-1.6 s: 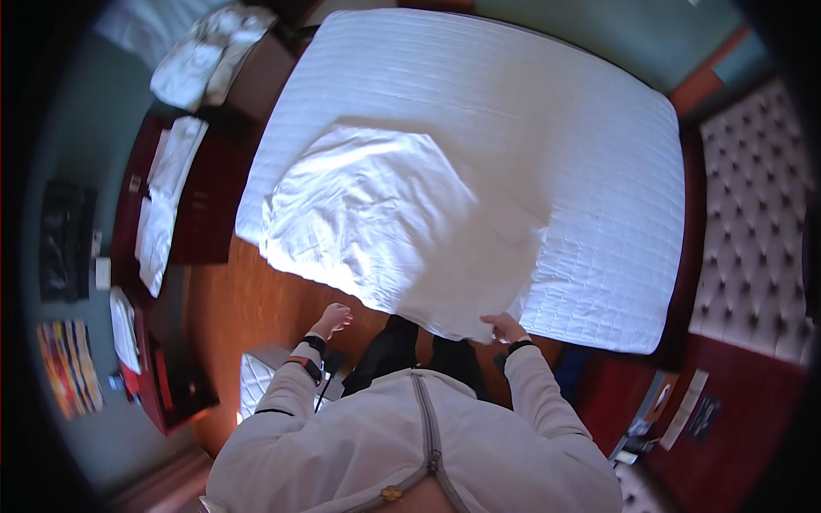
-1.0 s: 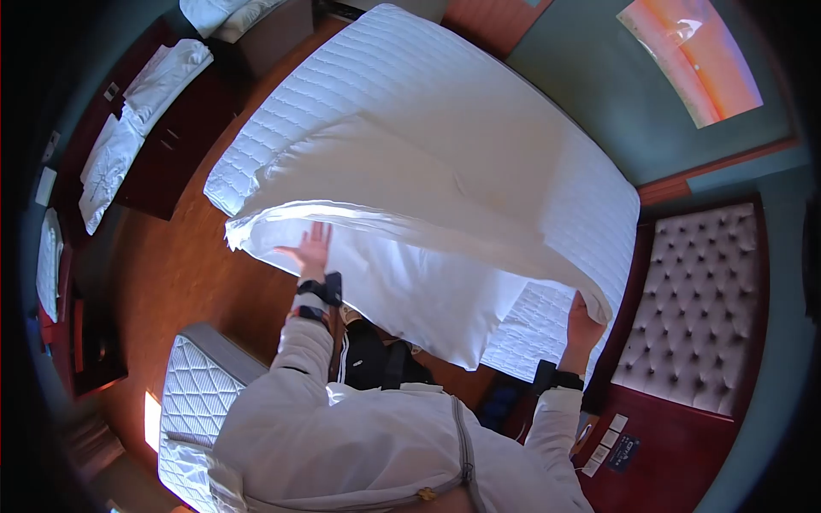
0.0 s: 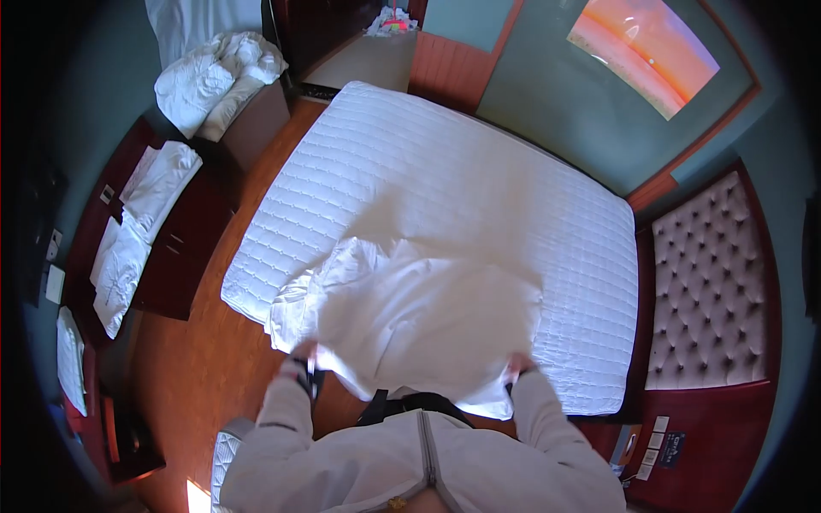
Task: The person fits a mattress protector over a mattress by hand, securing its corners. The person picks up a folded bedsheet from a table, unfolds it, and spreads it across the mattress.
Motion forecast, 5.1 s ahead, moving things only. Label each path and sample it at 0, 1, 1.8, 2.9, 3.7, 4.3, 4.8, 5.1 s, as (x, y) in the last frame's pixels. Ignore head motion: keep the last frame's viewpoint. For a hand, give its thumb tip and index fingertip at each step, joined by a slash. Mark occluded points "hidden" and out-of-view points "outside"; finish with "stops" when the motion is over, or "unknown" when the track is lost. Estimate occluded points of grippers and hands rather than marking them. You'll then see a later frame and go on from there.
white bedsheet: (410, 321) (403, 249) (403, 249) (397, 243) (366, 235) (398, 214) stops
left hand: (324, 346)/(323, 344) (298, 410)/(303, 412) (205, 385)/(213, 387) (212, 242)/(215, 248) (191, 189)/(192, 194) (258, 119)/(258, 123) (334, 90)/(332, 94) (358, 88)/(358, 91)
right hand: (512, 353)/(512, 351) (435, 320)/(429, 324) (283, 317)/(292, 315) (275, 304)/(277, 306) (227, 264)/(226, 270) (308, 154)/(312, 158) (364, 114)/(374, 124) (375, 115)/(379, 124)

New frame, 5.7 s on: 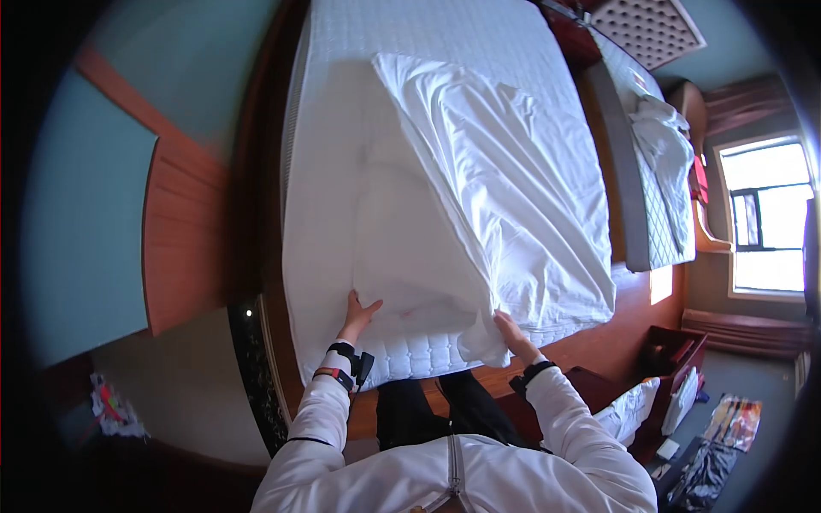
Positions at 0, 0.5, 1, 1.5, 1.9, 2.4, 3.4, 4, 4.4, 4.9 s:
white bedsheet: (481, 212) (493, 213) (525, 208) (567, 231) (557, 228) (601, 243) (601, 221) (591, 235) (649, 294) (559, 381)
left hand: (380, 302)/(357, 292) (349, 253)/(342, 251) (519, 301)/(524, 264) (656, 286)/(660, 281) (682, 342)/(681, 337) (672, 326)/(686, 306) (684, 291)/(696, 269) (652, 288)/(651, 277) (656, 445)/(646, 454) outside
right hand: (492, 315)/(483, 318) (552, 344)/(553, 341) (617, 283)/(615, 271) (611, 321)/(594, 325) (616, 294)/(603, 285) (692, 323)/(691, 311) (701, 281)/(697, 278) (645, 284)/(635, 285) (628, 287)/(611, 298) (582, 402)/(566, 397)

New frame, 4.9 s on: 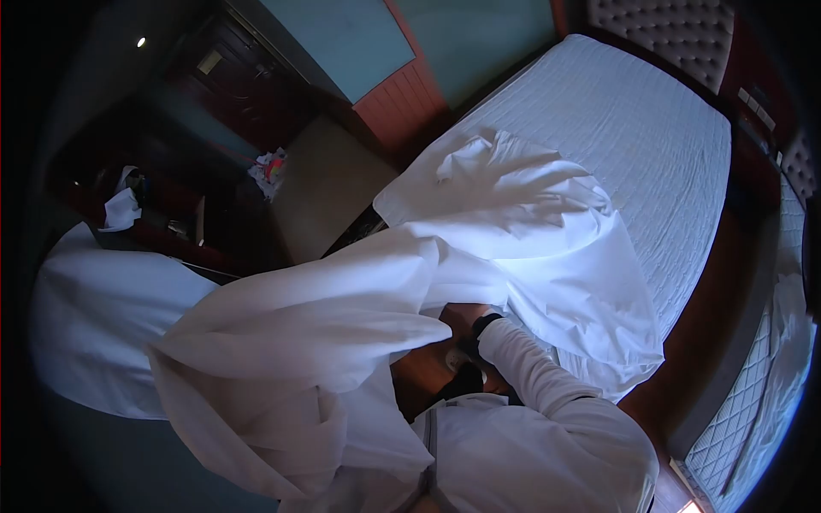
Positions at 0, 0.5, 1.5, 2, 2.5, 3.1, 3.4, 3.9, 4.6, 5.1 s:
white bedsheet: (449, 269) (399, 231) (442, 180) (456, 51) (465, 170) (468, 142) (474, 149) (516, 177) (536, 201) (512, 182)
left hand: (248, 386)/(242, 378) (230, 316)/(228, 311) (304, 129)/(305, 126) (386, 63)/(391, 63) (377, 157)/(380, 163) (445, 151)/(456, 141) (458, 131)/(465, 127) (438, 128)/(445, 121) (435, 139)/(438, 135) (433, 149)/(438, 141)
right hand: (438, 303)/(438, 287) (439, 217)/(439, 218) (503, 251)/(505, 252) (572, 49)/(615, 67) (496, 214)/(492, 215) (445, 144)/(452, 142) (458, 206)/(470, 212) (472, 227)/(478, 241) (463, 219)/(464, 221) (558, 246)/(561, 237)

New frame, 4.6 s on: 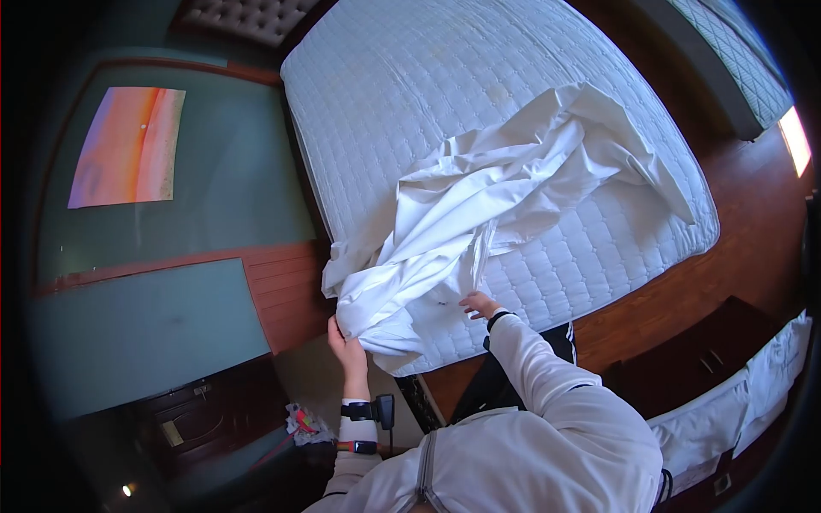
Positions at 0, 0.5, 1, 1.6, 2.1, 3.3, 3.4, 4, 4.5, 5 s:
white bedsheet: (475, 205) (460, 251) (461, 370) (559, 181) (545, 233) hidden hidden (784, 257) (776, 178) (730, 157)
left hand: (351, 320)/(347, 312) (362, 317)/(352, 305) (505, 383)/(486, 356) (628, 226)/(628, 208) (634, 337)/(614, 326) (791, 301)/(781, 297) (795, 295)/(786, 291) unknown
right hand: (458, 300)/(458, 298) (595, 239)/(580, 224) (497, 436)/(492, 419) (632, 223)/(620, 247) (619, 213)/(613, 208) unknown

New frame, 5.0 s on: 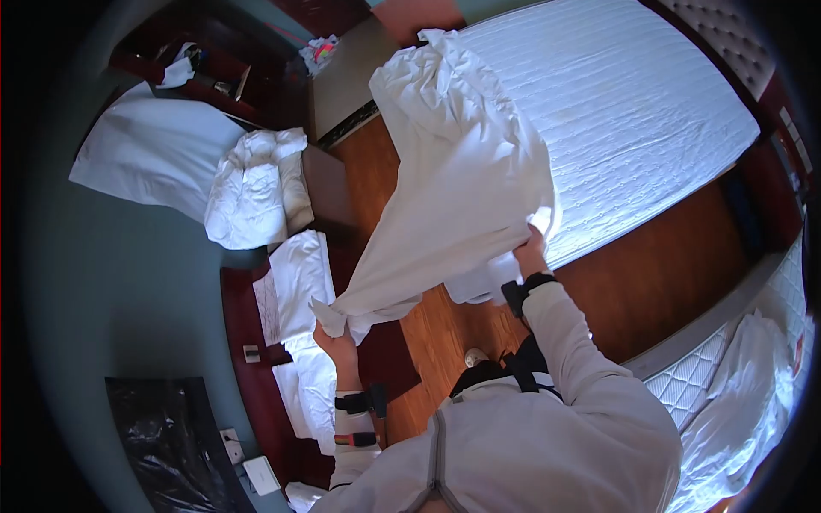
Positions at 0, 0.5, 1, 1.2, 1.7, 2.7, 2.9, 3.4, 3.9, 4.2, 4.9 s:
white bedsheet: (455, 173) (511, 193) (475, 205) (456, 208) (372, 243) (374, 174) (370, 162) (374, 140) (364, 145) (343, 133) (356, 88)
left hand: (346, 314)/(340, 307) (452, 337)/(449, 326) (447, 357)/(446, 348) (440, 356)/(440, 348) (388, 353)/(384, 331) (358, 298)/(360, 296) (343, 277)/(346, 270) (368, 237)/(375, 230) (344, 199)/(347, 196) (315, 196)/(317, 193) (334, 136)/(337, 130)
right hand: (530, 218)/(523, 213) (642, 225)/(652, 217) (613, 311)/(612, 313) (534, 298)/(531, 290) (394, 354)/(398, 343) (365, 302)/(371, 281) (351, 286)/(352, 277) (342, 252)/(359, 247) (364, 265)/(373, 260) (330, 218)/(347, 200) (327, 131)/(332, 130)

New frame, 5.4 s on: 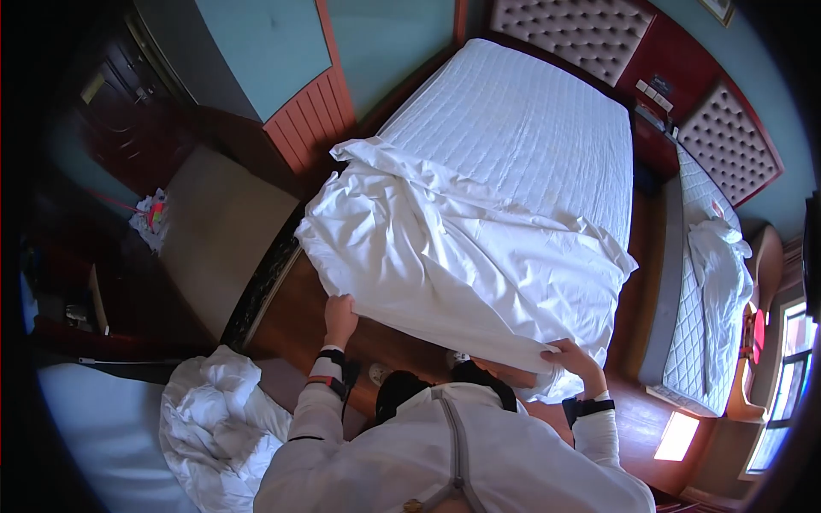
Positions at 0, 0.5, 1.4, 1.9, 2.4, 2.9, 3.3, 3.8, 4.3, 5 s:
white bedsheet: (462, 256) (380, 259) (370, 195) (299, 173) (344, 182) (277, 166) (293, 208) (288, 213) (286, 218) (227, 188)
left hand: (351, 308)/(352, 305) (307, 323)/(307, 312) (247, 235)/(248, 229) (226, 218)/(236, 193) (274, 182)/(276, 181) (225, 169)/(232, 166) (223, 219)/(231, 219) (224, 249)/(229, 250) (227, 218)/(230, 220) (197, 193)/(201, 193)
right hand: (541, 357)/(541, 352) (323, 334)/(318, 302) (337, 247)/(340, 232) (237, 215)/(241, 208) (257, 220)/(263, 208) (232, 215)/(239, 206) (217, 270)/(224, 267) (219, 259)/(224, 257) (238, 285)/(243, 281) (252, 257)/(259, 252)

